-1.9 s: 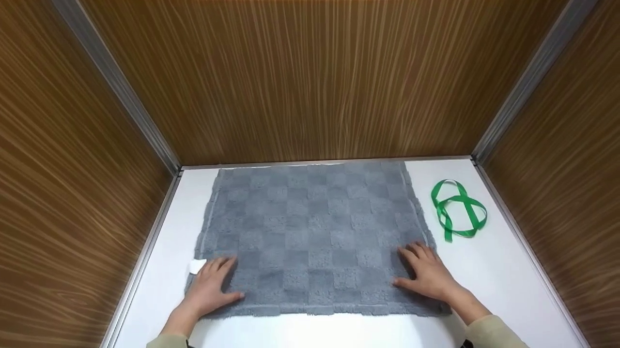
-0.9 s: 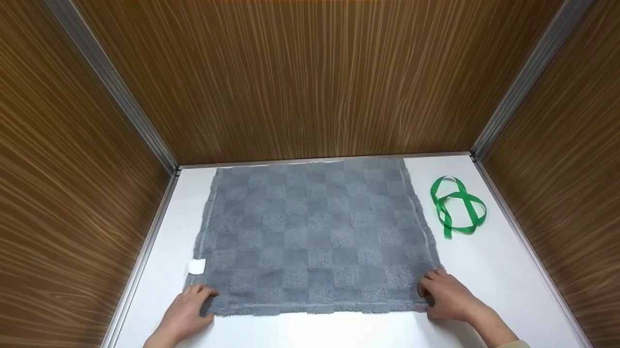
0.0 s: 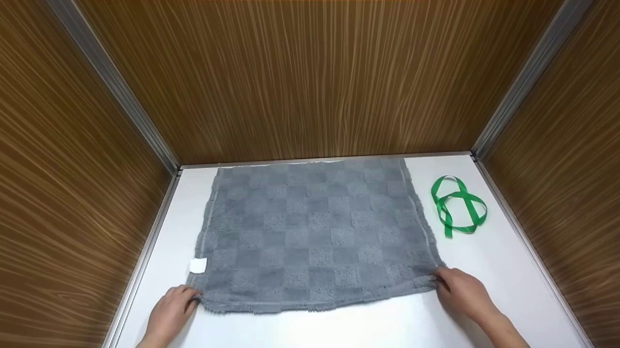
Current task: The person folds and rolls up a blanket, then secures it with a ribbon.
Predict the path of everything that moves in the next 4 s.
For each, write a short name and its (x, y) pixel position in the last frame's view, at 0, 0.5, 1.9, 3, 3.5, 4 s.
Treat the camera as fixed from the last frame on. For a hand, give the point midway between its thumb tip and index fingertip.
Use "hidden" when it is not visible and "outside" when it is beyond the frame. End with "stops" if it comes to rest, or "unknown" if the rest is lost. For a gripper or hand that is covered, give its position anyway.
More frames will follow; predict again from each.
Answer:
gray checkered blanket: (314, 233) (314, 234) (314, 232) (315, 239) (316, 253) (315, 250)
left hand: (205, 297) (199, 295) (179, 275) (159, 260) (146, 250) (153, 229)
right hand: (439, 278) (448, 289) (455, 274) (475, 260) (494, 251) (482, 224)

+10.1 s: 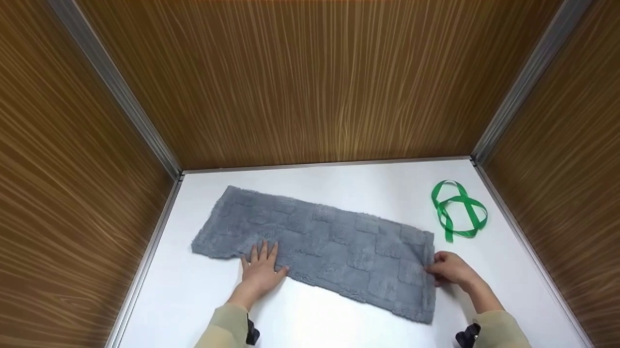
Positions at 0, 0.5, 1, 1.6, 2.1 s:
left hand: (288, 252) (303, 254) (387, 305) (413, 317) (421, 293)
right hand: (432, 266) (430, 247) (433, 234) (430, 236) (434, 229)

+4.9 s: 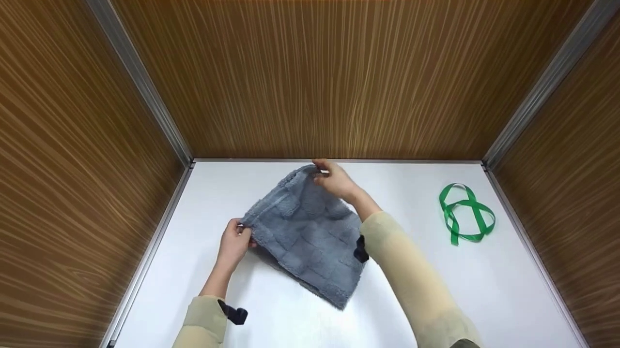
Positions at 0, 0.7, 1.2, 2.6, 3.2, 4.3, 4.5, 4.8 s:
gray checkered blanket: (310, 234) (311, 242) (310, 243) (313, 243) (318, 241) (322, 240) stops
left hand: (254, 222) (258, 248) (271, 249) (297, 249) (298, 242) (315, 257) (321, 273) (318, 270)
right hand: (319, 168) (356, 206) (372, 223) (374, 240) (376, 246) (378, 244) (377, 247) (378, 251)

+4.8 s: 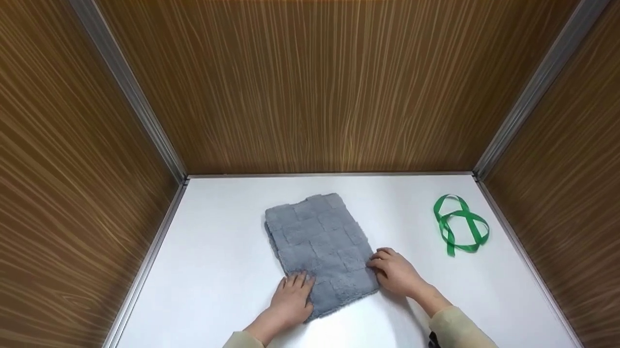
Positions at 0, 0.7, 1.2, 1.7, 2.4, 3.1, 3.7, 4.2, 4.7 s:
gray checkered blanket: (322, 254) (336, 250) stops
left hand: (316, 287) (316, 274) (315, 273) (316, 290) (311, 288) (308, 272) (305, 260) (306, 259) (325, 265)
right hand: (376, 265) (380, 277) (381, 281) (378, 288) (380, 288) (379, 286) (381, 267) stops

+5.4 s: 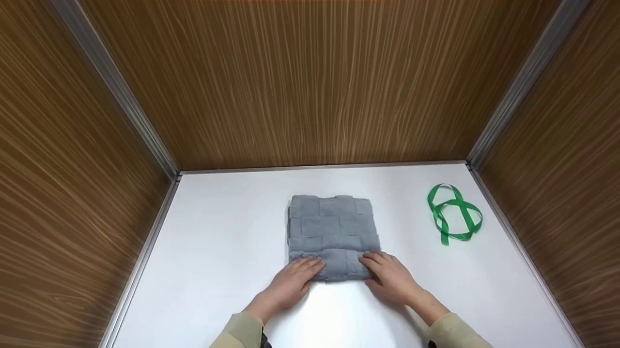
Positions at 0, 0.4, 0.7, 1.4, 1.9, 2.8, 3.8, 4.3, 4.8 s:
gray checkered blanket: (333, 239) (333, 238) (334, 238) (334, 239) (335, 249) (334, 251) (335, 251) (335, 257) (338, 258)
left hand: (323, 268) (316, 264) (309, 262) (302, 251) (298, 249) (323, 267) (306, 257) (300, 244) (311, 235)
right hand: (368, 265) (369, 262) (371, 260) (376, 252) (378, 245) (376, 242) (376, 252) (378, 238) (376, 239)

